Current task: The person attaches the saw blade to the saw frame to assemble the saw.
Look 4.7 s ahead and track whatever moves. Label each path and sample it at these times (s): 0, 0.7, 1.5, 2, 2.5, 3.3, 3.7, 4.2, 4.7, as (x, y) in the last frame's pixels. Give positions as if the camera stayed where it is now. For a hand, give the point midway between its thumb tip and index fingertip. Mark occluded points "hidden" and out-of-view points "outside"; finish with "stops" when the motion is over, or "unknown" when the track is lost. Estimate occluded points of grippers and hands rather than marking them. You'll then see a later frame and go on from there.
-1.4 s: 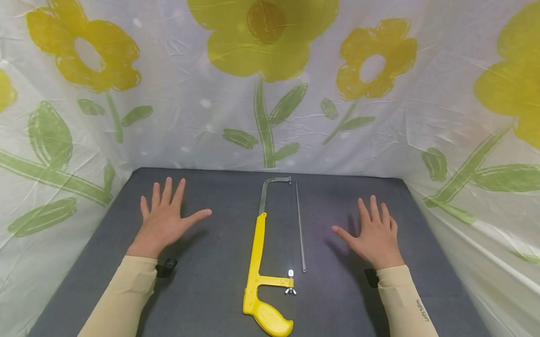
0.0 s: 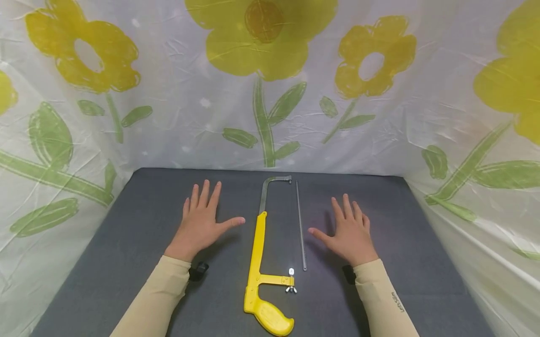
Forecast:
left hand: (226, 201) (244, 209) (261, 223) (261, 226) (259, 232) (259, 238) stops
right hand: (318, 214) (293, 220) (286, 223) (292, 223) (296, 237) (300, 238) (300, 239) (300, 238) (299, 233)

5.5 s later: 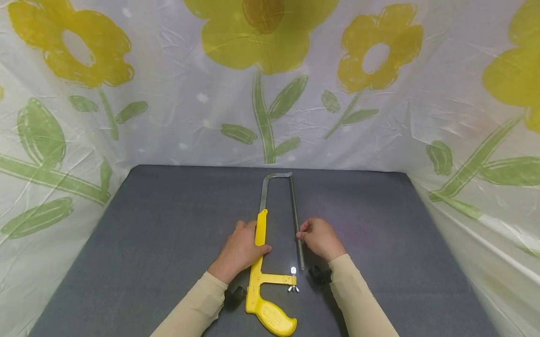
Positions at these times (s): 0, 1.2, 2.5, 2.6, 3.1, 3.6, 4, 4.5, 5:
left hand: (259, 236) (259, 236) (259, 235) (259, 237) (255, 252) stops
right hand: (295, 234) (292, 236) (288, 239) (288, 239) (287, 238) (291, 269) (287, 288) stops

